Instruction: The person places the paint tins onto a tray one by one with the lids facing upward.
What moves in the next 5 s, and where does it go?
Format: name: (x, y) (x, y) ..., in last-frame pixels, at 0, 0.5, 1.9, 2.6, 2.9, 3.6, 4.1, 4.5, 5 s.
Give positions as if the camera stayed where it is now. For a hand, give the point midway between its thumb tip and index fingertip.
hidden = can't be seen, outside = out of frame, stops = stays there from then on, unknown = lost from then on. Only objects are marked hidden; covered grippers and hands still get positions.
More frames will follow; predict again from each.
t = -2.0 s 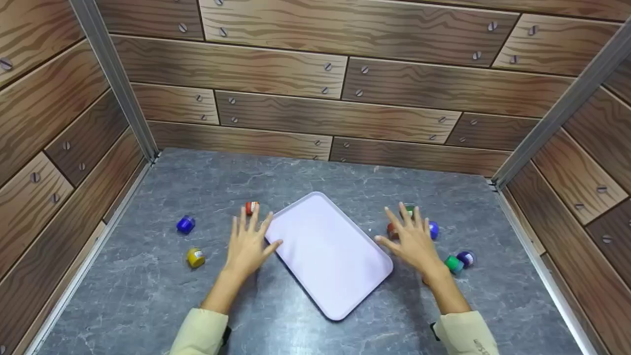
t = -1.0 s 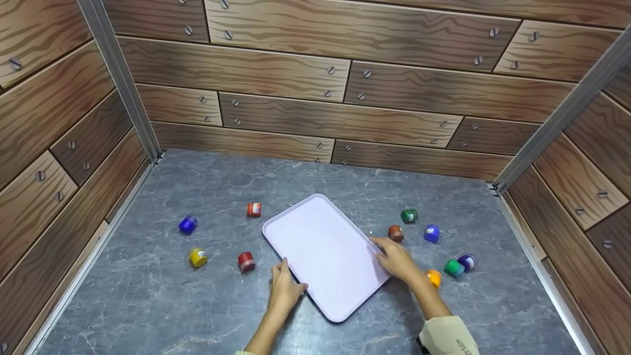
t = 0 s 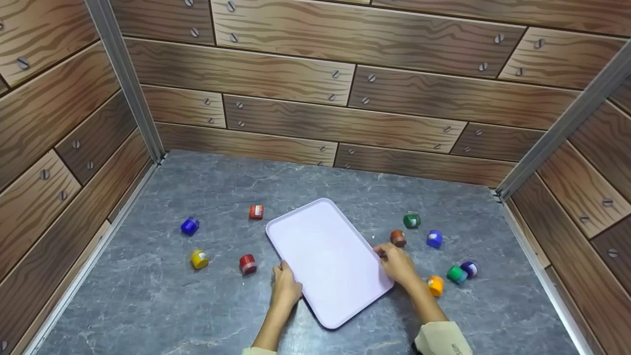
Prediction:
lavender plastic tray: (329, 261) (329, 260) (330, 253) (331, 253) (331, 252) (333, 248) stops
left hand: (300, 273) (299, 270) (299, 249) (299, 265) (300, 266) (299, 257) stops
right hand: (385, 258) (385, 263) (386, 272) (384, 268) stops

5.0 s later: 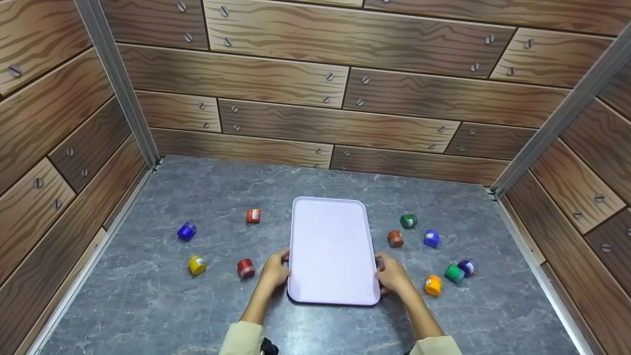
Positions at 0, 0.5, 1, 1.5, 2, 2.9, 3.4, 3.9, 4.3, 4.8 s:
orange paint tin: (433, 285) (433, 285) (433, 285) (433, 285) (431, 285) (427, 283) (417, 277) (407, 274) (395, 271) (382, 269)
right hand: (384, 268) (389, 267) (436, 271) (445, 285) (437, 283) (433, 281) (423, 275) (412, 270) (402, 268) (389, 268)

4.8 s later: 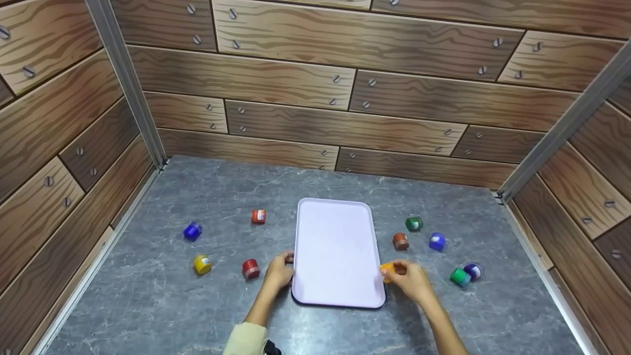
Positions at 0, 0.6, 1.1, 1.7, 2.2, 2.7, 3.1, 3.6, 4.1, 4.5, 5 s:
orange paint tin: (387, 272) (378, 273) (374, 273) (372, 287) stops
right hand: (394, 271) (385, 272) (379, 274) (377, 289) (377, 292) (377, 289) (387, 277) (407, 252) (409, 243) stops

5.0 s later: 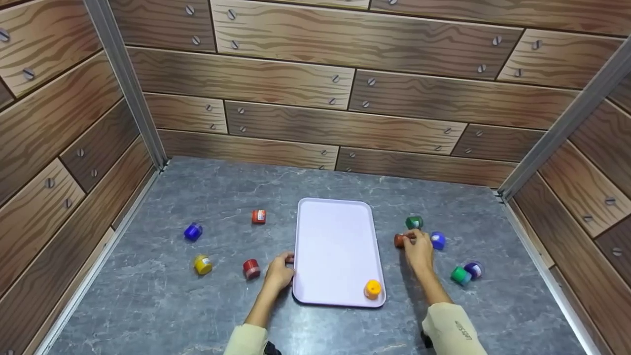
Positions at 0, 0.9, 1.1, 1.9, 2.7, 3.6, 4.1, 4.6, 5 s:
brown paint tin: (401, 241) (398, 238) (397, 237) (392, 236) (394, 239) (386, 245) (379, 252) (376, 259) (374, 265)
right hand: (412, 239) (411, 237) (407, 236) (399, 236) (402, 239) (390, 243) (385, 250) (384, 260) (382, 267)

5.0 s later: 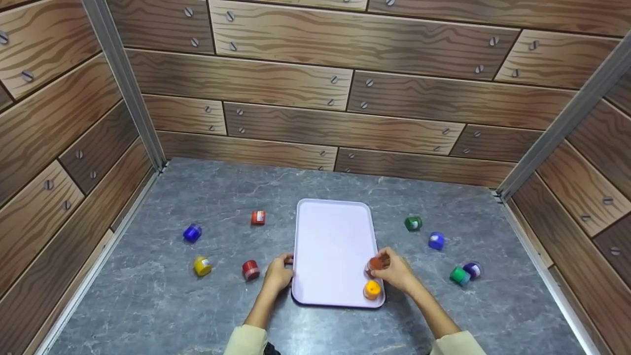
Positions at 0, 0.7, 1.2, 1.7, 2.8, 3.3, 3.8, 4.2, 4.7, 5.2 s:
blue paint tin: (436, 241) (436, 241) (436, 241) hidden (435, 242) (436, 243) (435, 243) (434, 245) (429, 246) (423, 243)
right hand: (381, 268) (380, 272) (387, 265) (418, 240) (445, 244) (443, 244) (443, 244) (442, 245) (437, 247) (428, 246)

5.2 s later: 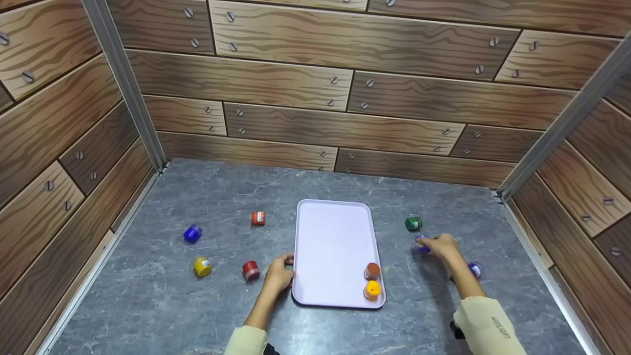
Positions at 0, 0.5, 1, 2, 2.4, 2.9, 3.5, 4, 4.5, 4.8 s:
blue paint tin: (423, 244) (412, 244) (397, 243) (375, 247) (372, 250) (370, 253) stops
right hand: (429, 246) (418, 246) (405, 245) (384, 248) (379, 251) (376, 255) (379, 254) (394, 248) (432, 248) (452, 257)

